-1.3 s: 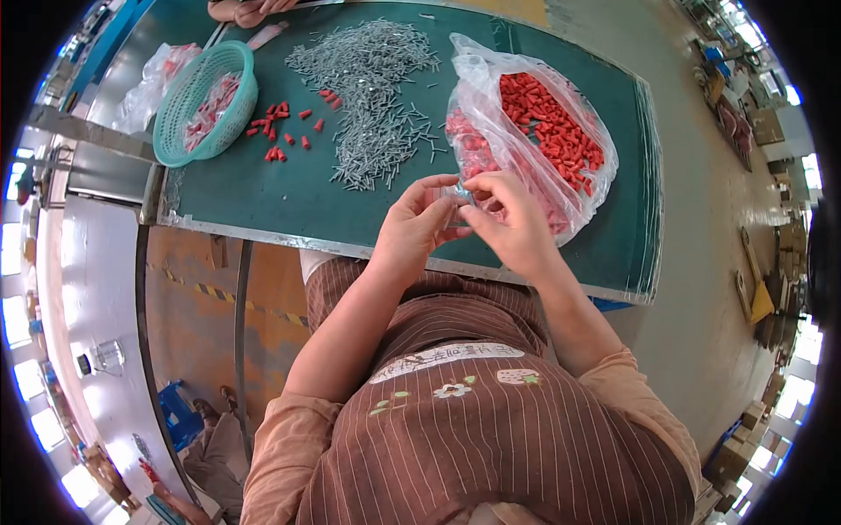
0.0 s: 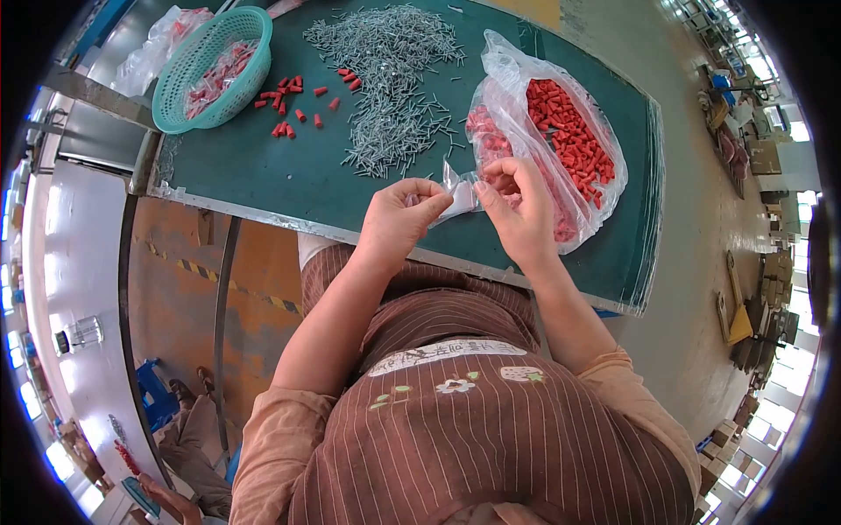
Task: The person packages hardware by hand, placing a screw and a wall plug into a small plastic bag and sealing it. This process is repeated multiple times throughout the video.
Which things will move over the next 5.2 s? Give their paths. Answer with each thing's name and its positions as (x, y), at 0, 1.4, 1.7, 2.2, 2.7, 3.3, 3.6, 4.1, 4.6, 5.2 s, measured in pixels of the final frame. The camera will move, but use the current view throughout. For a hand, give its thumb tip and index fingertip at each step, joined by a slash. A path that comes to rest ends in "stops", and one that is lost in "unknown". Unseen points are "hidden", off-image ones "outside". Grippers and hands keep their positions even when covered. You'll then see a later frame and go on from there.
small clear zip bag: (460, 181) (447, 210) (439, 216) (444, 222) (443, 220) (438, 216) (430, 207) (398, 201) stops
left hand: (450, 197)/(445, 200) (463, 213)/(458, 214) (460, 215)/(454, 217) (460, 215)/(458, 212) (458, 216)/(454, 216) (458, 211)/(456, 215) (437, 203)/(436, 204) (395, 206)/(389, 206) (384, 208)/(378, 212) (394, 201)/(388, 204)
right hand: (479, 186)/(490, 167) (469, 207)/(469, 205) (470, 210)/(471, 206) (471, 211)/(471, 208) (470, 214)/(472, 211) (464, 210)/(465, 208) (447, 223)/(448, 219) (456, 147)/(465, 141) (427, 173)/(429, 168) (437, 161)/(438, 162)

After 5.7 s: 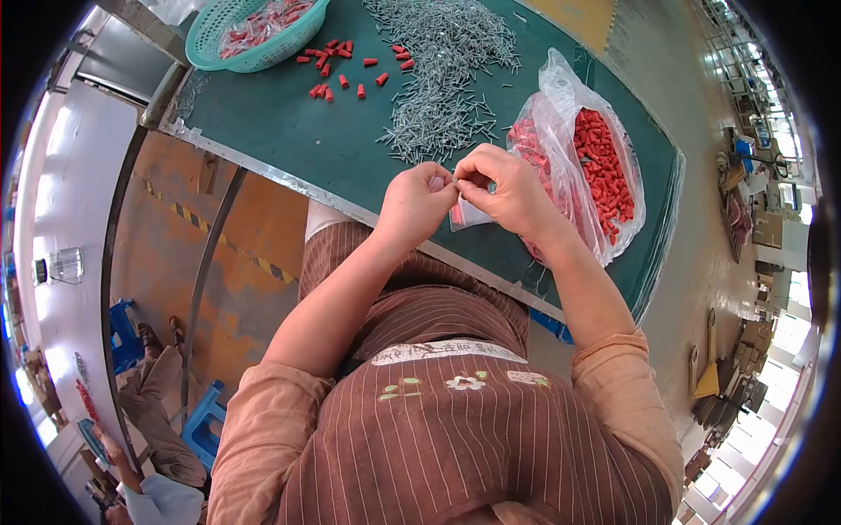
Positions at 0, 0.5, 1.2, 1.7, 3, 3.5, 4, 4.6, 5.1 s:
small clear zip bag: (445, 184) (451, 183) (472, 191) (457, 194) (471, 196) (463, 193) (469, 192) (481, 213) (455, 183)
red wall plug: hidden hidden hidden hidden hidden (487, 190) (483, 203) (478, 218) (469, 206)
left hand: (455, 188)/(445, 188) (457, 187)/(450, 186) (463, 185)/(455, 184) (469, 198)/(465, 200) (481, 194)/(473, 192) (477, 192)/(471, 194) (476, 192)/(473, 197) (484, 199)/(477, 206) (466, 186)/(463, 180)
right hand: (463, 185)/(462, 175) (480, 186)/(473, 171) (508, 193)/(504, 178) (558, 144)/(564, 125) (503, 203)/(502, 199) (498, 193)/(502, 191) (495, 197)/(493, 188) (489, 225)/(493, 208) (508, 192)/(514, 188)

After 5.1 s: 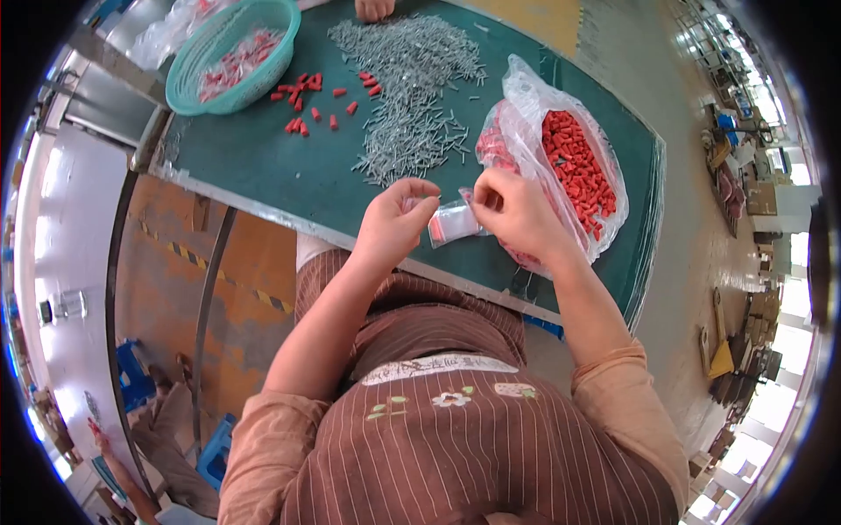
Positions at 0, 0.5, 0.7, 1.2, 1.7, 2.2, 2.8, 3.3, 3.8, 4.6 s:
stack of small clear zip bags: (455, 222) (455, 222) (455, 222) (455, 222) (455, 222) (455, 222) (482, 223) (473, 224) (471, 220) (455, 225)
small clear zip bag: (427, 202) (456, 208) (465, 219) (473, 209) (486, 211) (500, 216) hidden hidden hidden hidden
small clear zip bag: hidden hidden hidden hidden hidden hidden hidden hidden (480, 215) (485, 236)
red wall plug: (441, 223) (431, 212) (465, 229) (473, 213) hidden hidden hidden hidden hidden hidden
left hand: (437, 203)/(435, 198) (462, 214)/(459, 208) (459, 213)/(456, 211) (463, 207)/(462, 208) (478, 205)/(475, 207) (497, 221)/(494, 222) (496, 219)/(505, 207) (485, 213)/(495, 195) (469, 206)/(488, 197) (465, 229)/(469, 215)
right hand: (479, 204)/(484, 199) (472, 217)/(472, 209) (482, 211)/(481, 202) (487, 208)/(487, 189) (501, 211)/(504, 188) (510, 223)/(513, 208) (688, 279)/(694, 271) (498, 225)/(504, 217) (489, 214)/(491, 213) (483, 210)/(479, 229)

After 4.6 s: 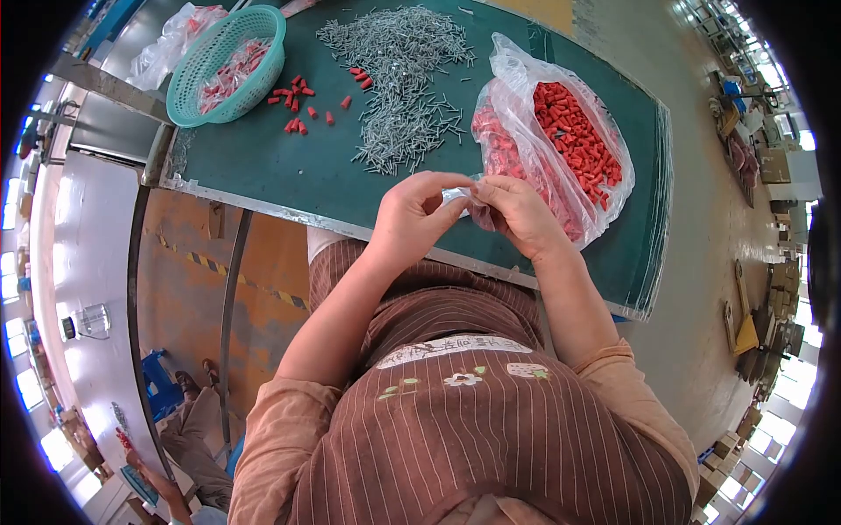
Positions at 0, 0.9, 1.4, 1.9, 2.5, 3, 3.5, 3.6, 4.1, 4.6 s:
small clear zip bag: (481, 210) (453, 183) (453, 197) (455, 190) (428, 198) (410, 192) (391, 181) (389, 182) (394, 183) (429, 173)
left hand: (460, 204)/(462, 191) (457, 205)/(450, 201) (456, 213)/(447, 209) (451, 204)/(445, 204) (422, 201)/(418, 202) (399, 199)/(397, 196) (389, 196)/(389, 195) (390, 198)/(390, 196) (398, 198)/(396, 197) (426, 187)/(424, 188)
right hand: (476, 184)/(475, 204) (463, 199)/(465, 194) (462, 195)/(463, 197) (459, 197)/(471, 200) (449, 191)/(449, 183) (436, 142)/(438, 139) (451, 132)/(454, 131) (450, 136)/(453, 134) (460, 142)/(461, 141) (450, 176)/(452, 173)

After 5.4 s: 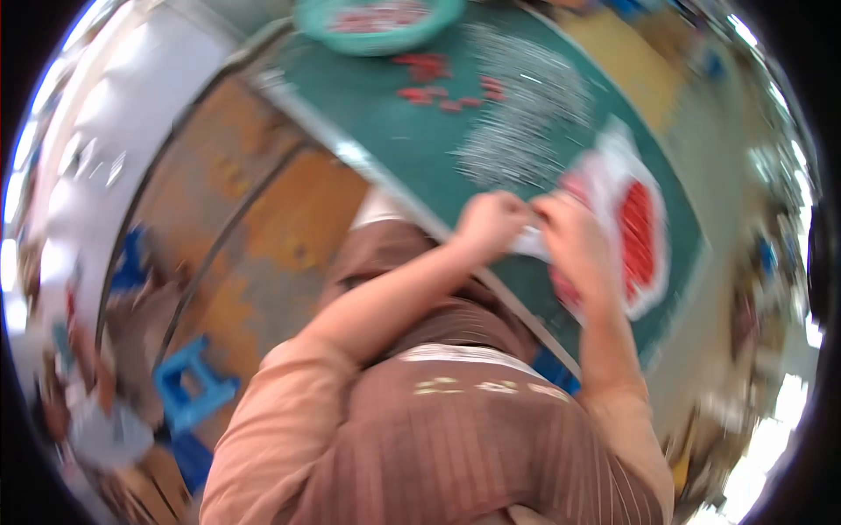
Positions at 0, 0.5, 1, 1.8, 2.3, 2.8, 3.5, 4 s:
small clear zip bag: (533, 215) (540, 221) (511, 202) (496, 199) (519, 212) (525, 215) (522, 212) (527, 205)
left hand: (524, 220)/(527, 216) (536, 215)/(532, 220) (501, 194)/(498, 195) (482, 192)/(478, 197) (517, 205)/(513, 207) (523, 209)/(519, 210) (524, 208)/(520, 209) (518, 193)/(515, 200)
right hand: (548, 218)/(542, 208) (557, 225)/(556, 212) (534, 241)/(539, 233) (523, 209)/(526, 210) (530, 209)/(534, 202) (536, 217)/(540, 208) (534, 212)/(536, 202) (538, 216)/(534, 206)

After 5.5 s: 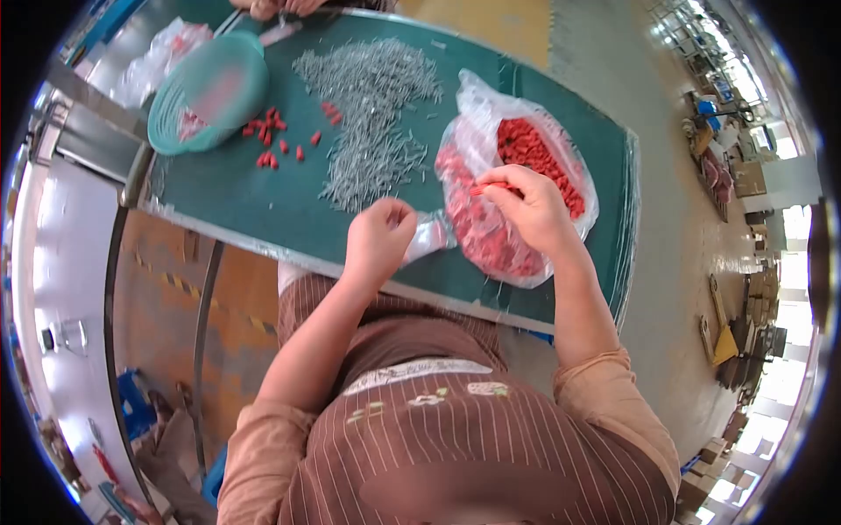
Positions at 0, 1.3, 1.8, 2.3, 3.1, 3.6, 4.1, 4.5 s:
small clear zip bag: (410, 219) (426, 230) (428, 233) (435, 243) (437, 234) (437, 231) (446, 233) (671, 262)
red wall plug: (478, 190) (428, 234) (432, 240) (437, 246) (439, 239) (437, 236) hidden hidden
few red wall plugs: (506, 188) hidden (456, 234) (481, 230) (478, 232) (473, 229) (480, 237) hidden
left hand: (411, 217)/(406, 219) (424, 226)/(420, 232) (430, 242)/(426, 238) (428, 242)/(424, 243) (424, 235)/(424, 232) (426, 233)/(426, 232) (436, 233)/(433, 234) (408, 232)/(421, 219)
right hand: (490, 190)/(486, 184) (440, 238)/(432, 227) (438, 244)/(440, 238) (456, 243)/(463, 237) (449, 236)/(451, 232) (450, 234)/(450, 229) (453, 241)/(454, 238) (672, 267)/(672, 266)

